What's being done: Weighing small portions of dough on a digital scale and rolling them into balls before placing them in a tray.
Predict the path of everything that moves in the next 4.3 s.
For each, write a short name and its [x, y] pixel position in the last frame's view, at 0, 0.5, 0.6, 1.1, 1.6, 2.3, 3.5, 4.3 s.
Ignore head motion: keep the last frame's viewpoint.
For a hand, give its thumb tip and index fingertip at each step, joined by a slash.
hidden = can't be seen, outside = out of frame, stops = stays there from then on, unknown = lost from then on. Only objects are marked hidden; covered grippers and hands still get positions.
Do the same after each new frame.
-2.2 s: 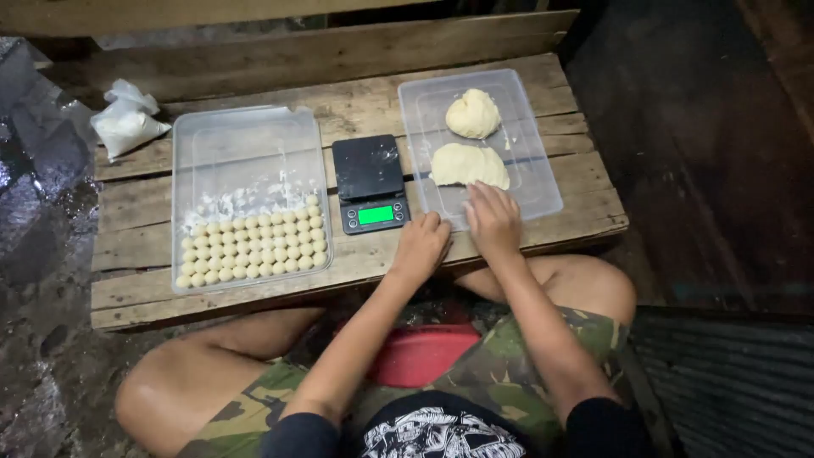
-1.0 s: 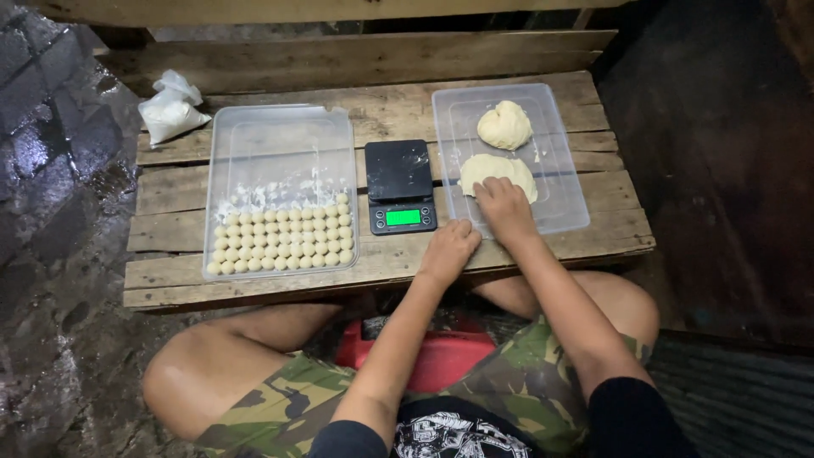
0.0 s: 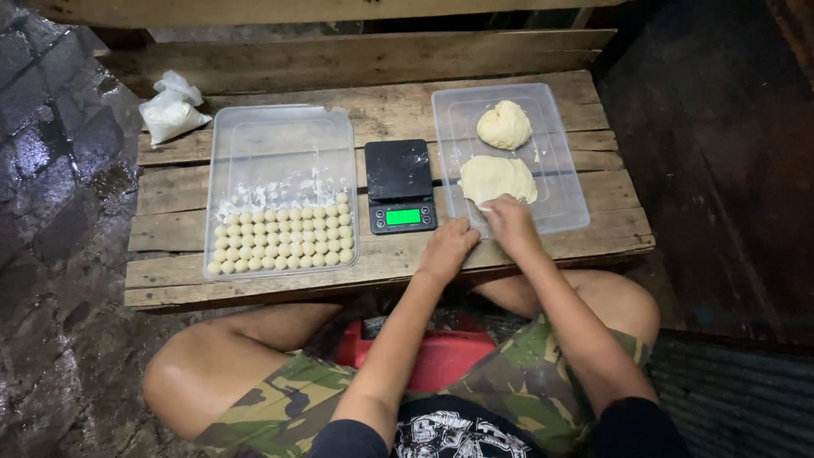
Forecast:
small dough portion: [485, 206] [491, 224] [480, 232] [393, 179] stops
left hand: [473, 239]/[470, 245] [475, 254]/[473, 245] [472, 274]/[468, 265] [445, 330]/[445, 321] [444, 340]/[445, 327] [439, 347]/[437, 333] stops
right hand: [484, 212]/[482, 208] [501, 237]/[514, 211] [492, 245]/[507, 217] [398, 173]/[397, 152] [418, 170]/[413, 154] [485, 215]/[496, 207] [491, 198]/[493, 197] [404, 186]/[402, 183]

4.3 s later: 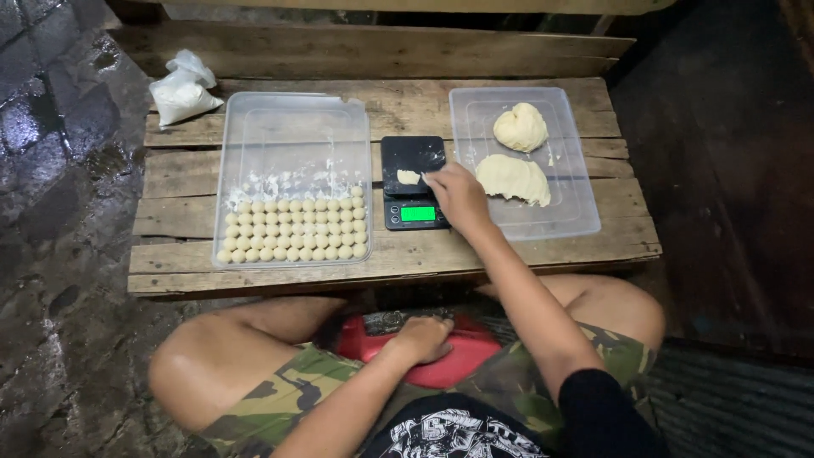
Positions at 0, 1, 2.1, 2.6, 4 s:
left hand: [450, 347]/[450, 328] [446, 348]/[444, 326] [411, 202]/[407, 194] [414, 183]/[408, 178] [411, 305]/[451, 258]
right hand: [427, 181]/[424, 179] [531, 237]/[537, 242] [519, 231]/[526, 215] [513, 230]/[523, 216] [446, 371]/[451, 304]

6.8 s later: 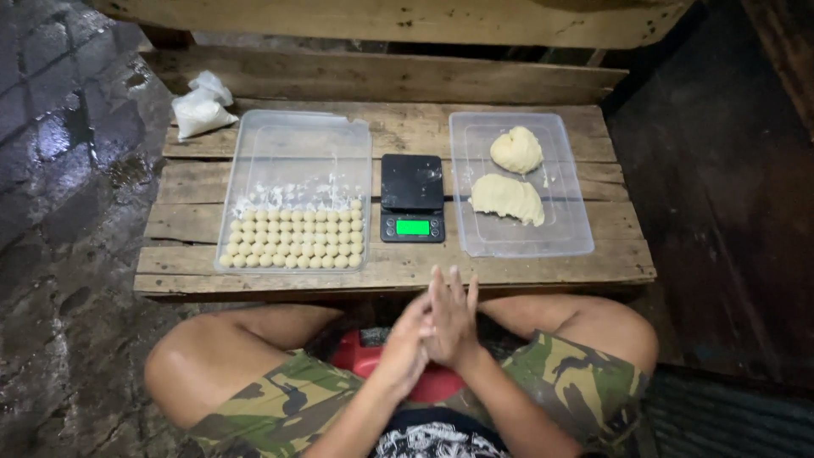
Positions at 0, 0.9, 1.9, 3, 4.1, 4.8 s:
small dough portion: [427, 323] [408, 298] hidden [344, 200] stops
left hand: [440, 325]/[429, 282] [409, 297]/[410, 285] [344, 192]/[338, 201] [501, 263]/[494, 249] [509, 252]/[496, 248] [509, 253]/[496, 249]
right hand: [415, 330]/[426, 290] [443, 313]/[453, 270] [442, 289]/[450, 262] [522, 221]/[551, 203] [545, 224]/[576, 198] [521, 226]/[538, 215]

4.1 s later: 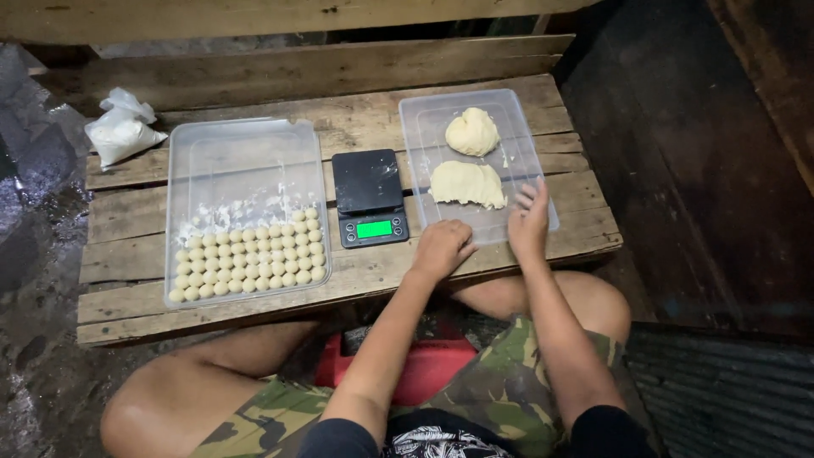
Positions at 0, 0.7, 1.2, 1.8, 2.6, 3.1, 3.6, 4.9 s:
small dough portion: hidden hidden hidden hidden [495, 222] [416, 281] [372, 169] [361, 185]
left hand: [477, 245]/[463, 242] [477, 245]/[464, 243] [477, 246]/[464, 243] [477, 244]/[465, 241] [474, 245]/[469, 239] [417, 276]/[416, 274] [365, 180]/[367, 173] [384, 345]/[378, 346]
right hand: [510, 210]/[538, 180] [486, 215]/[503, 202] [496, 210]/[502, 191] [495, 211]/[496, 196] [507, 226]/[503, 217] [445, 290]/[437, 253] [460, 258]/[465, 240] [439, 259]/[443, 255]

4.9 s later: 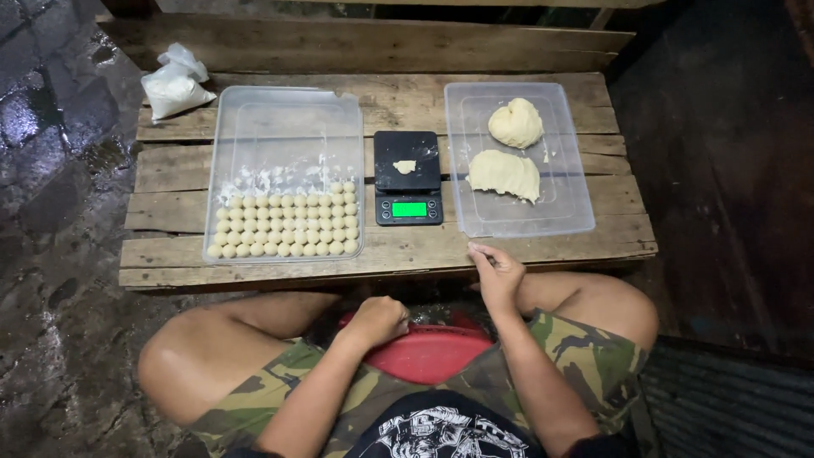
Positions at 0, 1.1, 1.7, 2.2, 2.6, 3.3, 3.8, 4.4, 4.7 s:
small dough portion: [404, 167] [404, 167] [402, 167] [408, 179] [431, 317] [435, 339] [438, 359] [431, 342] [430, 351]
left hand: [408, 326]/[402, 327] [403, 329]/[395, 310] [405, 328]/[397, 310] [406, 288]/[411, 281] [421, 284]/[434, 269] [406, 299]/[439, 275] [398, 317]/[427, 272] [406, 309]/[433, 266] [417, 311]/[437, 266]
right hand: [473, 248]/[476, 244] [491, 221]/[495, 213] [407, 171]/[409, 151] [410, 195]/[414, 185] [425, 334]/[438, 281] [449, 362]/[458, 270] [448, 402]/[445, 304] [449, 357]/[458, 283] [426, 345]/[441, 289]

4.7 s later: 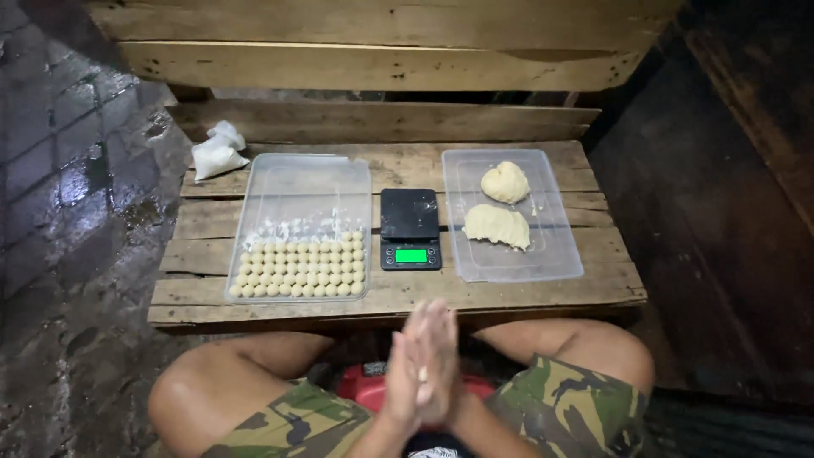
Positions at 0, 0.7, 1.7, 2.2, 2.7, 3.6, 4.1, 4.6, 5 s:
small dough portion: [422, 374] hidden hidden hidden [307, 238] [324, 238] [333, 238] stops
left hand: [411, 338]/[430, 300] [417, 353]/[415, 306] [409, 391]/[410, 341] [389, 320]/[394, 321] [305, 227]/[306, 223] [334, 245]/[334, 233] [428, 291]/[422, 287] [491, 281]/[479, 276] [492, 279]/[479, 277]
right hand: [419, 369]/[432, 316] [428, 391]/[429, 339] [418, 383]/[420, 328] [447, 337]/[453, 292] [436, 318]/[442, 287] [437, 313]/[440, 287] [486, 279]/[498, 258] [513, 245]/[516, 230] [515, 245]/[520, 234]

